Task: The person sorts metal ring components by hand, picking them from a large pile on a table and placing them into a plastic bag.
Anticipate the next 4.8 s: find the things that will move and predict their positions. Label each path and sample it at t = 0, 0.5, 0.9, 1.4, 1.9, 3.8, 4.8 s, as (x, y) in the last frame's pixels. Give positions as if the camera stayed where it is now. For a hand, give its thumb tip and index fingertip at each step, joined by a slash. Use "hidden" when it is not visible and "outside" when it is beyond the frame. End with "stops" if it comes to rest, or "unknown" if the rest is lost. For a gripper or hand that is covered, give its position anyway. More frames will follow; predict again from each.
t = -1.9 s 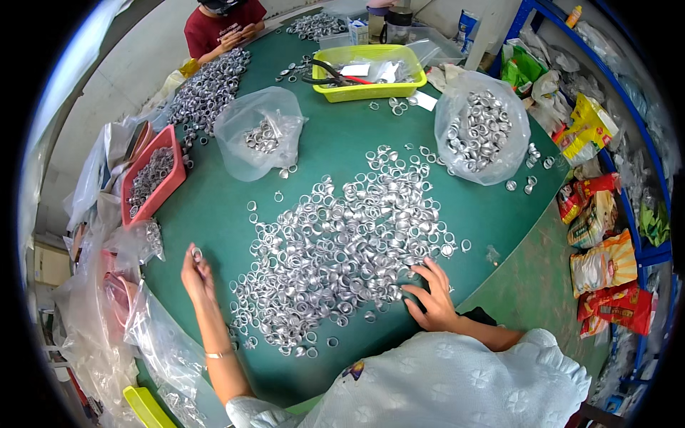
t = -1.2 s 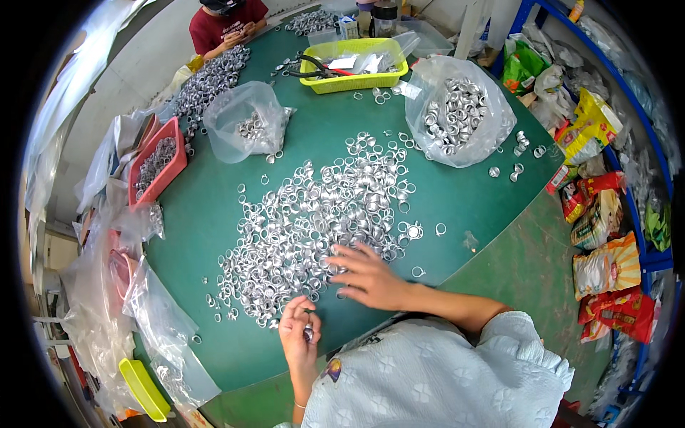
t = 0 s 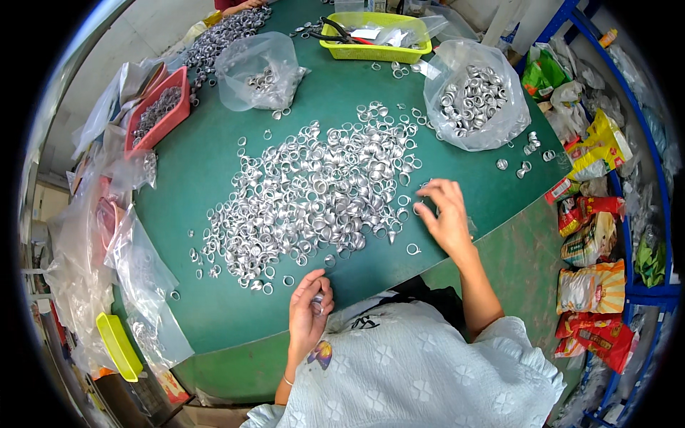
silver ring with spiked round face: (425, 185) (429, 189) (429, 189) (426, 189) (454, 170) stops
silver ring with round face: (417, 209) (400, 228) (360, 269) (208, 113) (187, 125) stops
left hand: (317, 282)/(322, 271) (334, 279)/(340, 268) (359, 277)/(356, 261) (218, 125)/(213, 117) (312, 238)/(323, 225) (259, 284)/(252, 271) (240, 302)/(236, 288)
right hand: (421, 206)/(423, 195) (404, 228)/(395, 227) (362, 268)/(358, 271) (433, 195)/(433, 188) (454, 174)/(458, 169) (330, 265)/(305, 242) (284, 259)/(260, 239)

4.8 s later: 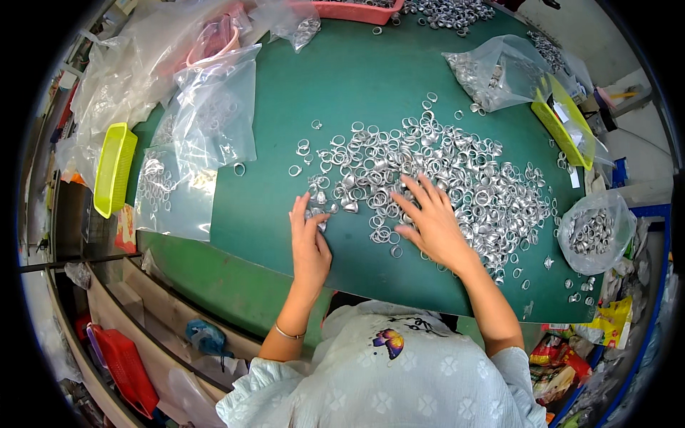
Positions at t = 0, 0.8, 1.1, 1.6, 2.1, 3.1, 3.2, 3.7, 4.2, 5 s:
silver metal ring: hidden hidden hidden hidden hidden (480, 224) (478, 237) (435, 257) hidden hidden
left hand: (316, 230)/(327, 215) (339, 217)/(342, 200) (331, 208)/(339, 197) (391, 269)/(408, 270) (363, 239)/(382, 239) (405, 294)/(429, 270) (414, 290)/(432, 268) (432, 258)/(436, 263) (474, 152)/(476, 148) (383, 231)/(408, 216)
right hand: (401, 227)/(398, 194) (458, 262)/(460, 247) (476, 248)/(485, 225) (506, 234)/(515, 218) (423, 273)/(444, 238) (474, 235)/(482, 222) (473, 246)/(479, 231) (460, 271)/(466, 251) (484, 216)/(490, 212) (454, 271)/(458, 241)

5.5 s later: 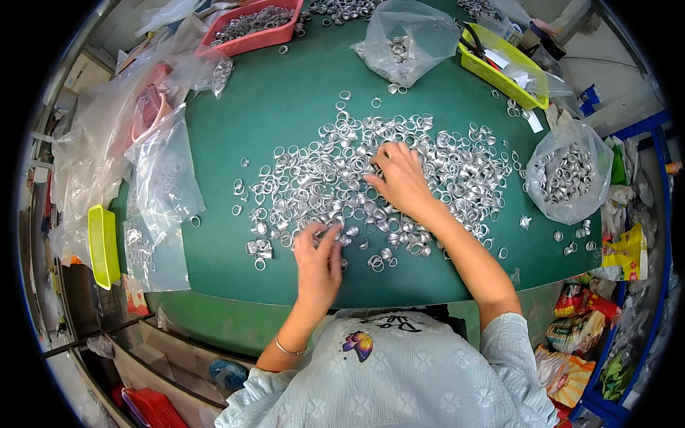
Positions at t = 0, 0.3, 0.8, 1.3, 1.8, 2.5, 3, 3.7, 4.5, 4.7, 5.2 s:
left hand: (332, 249)/(337, 227) (337, 262)/(334, 241) (336, 265)/(333, 244) (309, 259)/(311, 243) (353, 269)/(358, 253) (358, 272)/(362, 256) (367, 273)/(371, 256) (400, 287)/(413, 304) (395, 291)/(407, 291) (397, 286)/(407, 287) (402, 293)/(414, 280)
right hand: (373, 176)/(378, 165) (392, 189)/(396, 185) (401, 240)/(395, 210) (478, 209)/(483, 187) (476, 237)/(490, 217) (373, 271)/(379, 244) (450, 232)/(452, 224) (430, 240)/(436, 230) (410, 250)/(419, 218) (407, 283)/(404, 258) (483, 229)/(484, 219)

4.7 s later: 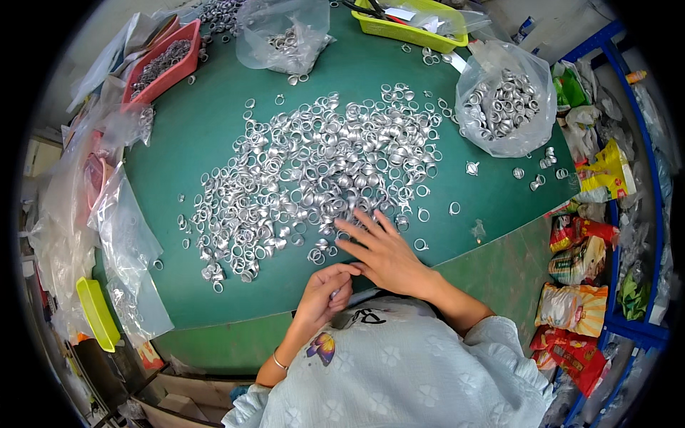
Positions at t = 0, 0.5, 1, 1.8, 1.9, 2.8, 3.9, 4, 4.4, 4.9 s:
left hand: (346, 273)/(357, 271) (353, 279)/(362, 263) (347, 283)/(358, 257) (340, 272)/(349, 246) (337, 273)/(345, 246) (329, 264)/(332, 250) (228, 265)/(218, 261) (216, 274)/(206, 271) (213, 248)/(208, 247) (226, 266)/(231, 268)
right hand: (356, 267)/(344, 243) (424, 189)/(420, 179) (406, 187)/(412, 158) (391, 192)/(395, 157) (388, 214)/(387, 175) (407, 106)/(411, 106) (408, 148)/(404, 135) (407, 162)/(403, 149) (402, 177)/(399, 166) (408, 190)/(404, 178)

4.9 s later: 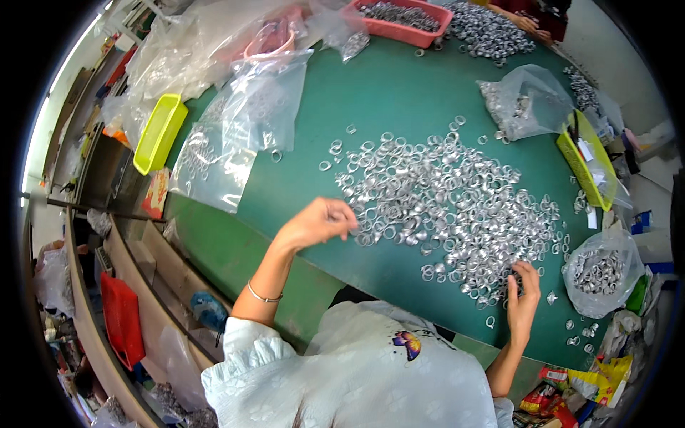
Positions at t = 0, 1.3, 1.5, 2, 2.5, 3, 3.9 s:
small bunch of silver rings: hidden hidden hidden (387, 296) (522, 281) (610, 270) hidden
left hand: (356, 216)/(355, 221) (372, 243)/(374, 236) (374, 248)/(380, 244) (394, 261)/(410, 268) (426, 300)/(444, 298) (381, 256)/(390, 244) (373, 251)/(375, 233)
right hand: (514, 278)/(517, 269) (459, 260)/(462, 254) (455, 239)/(459, 227) (403, 298)/(406, 274) (521, 282)/(517, 279) (596, 275)/(600, 271) (601, 288)/(611, 290)

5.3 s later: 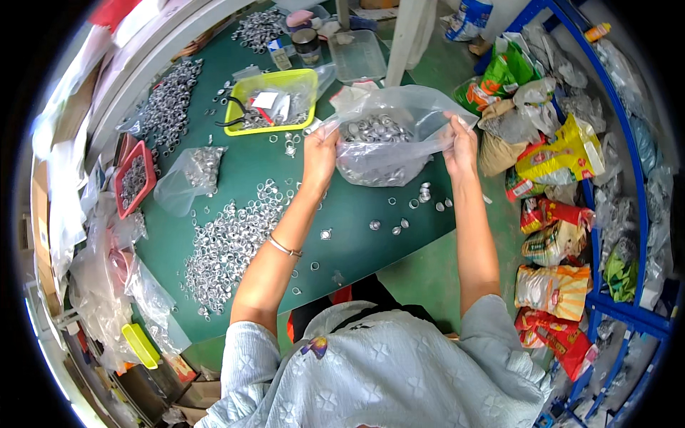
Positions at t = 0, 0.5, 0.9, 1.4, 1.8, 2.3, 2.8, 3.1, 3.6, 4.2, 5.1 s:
large clear plastic bag of metal rings: (390, 136) (392, 155) (391, 168) (390, 164) (390, 164) (390, 164) (390, 164) (390, 164) (390, 164) (374, 162) (389, 133)
silver ring with large round face: hidden hidden hidden hidden hidden (298, 139) (272, 189) (267, 223) hidden hidden hidden
left hand: (333, 130)/(337, 145) (333, 158)/(339, 169) (357, 185)/(351, 183) (327, 257)/(321, 248) (330, 267)/(324, 257) (314, 293)/(307, 285) (303, 283)/(295, 275) (269, 245)/(250, 234) (321, 266)/(298, 250) (360, 202)/(364, 192) (339, 269)/(335, 257)
right hand: (454, 119)/(444, 115) (410, 220)/(419, 207) (405, 224)/(411, 210) (379, 241)/(378, 228) (333, 224)/(328, 211) (296, 141)/(300, 134) (279, 184)/(271, 187) (275, 216)/(270, 220) (398, 189)/(412, 166) (398, 225)/(407, 157) (435, 109)/(428, 119)

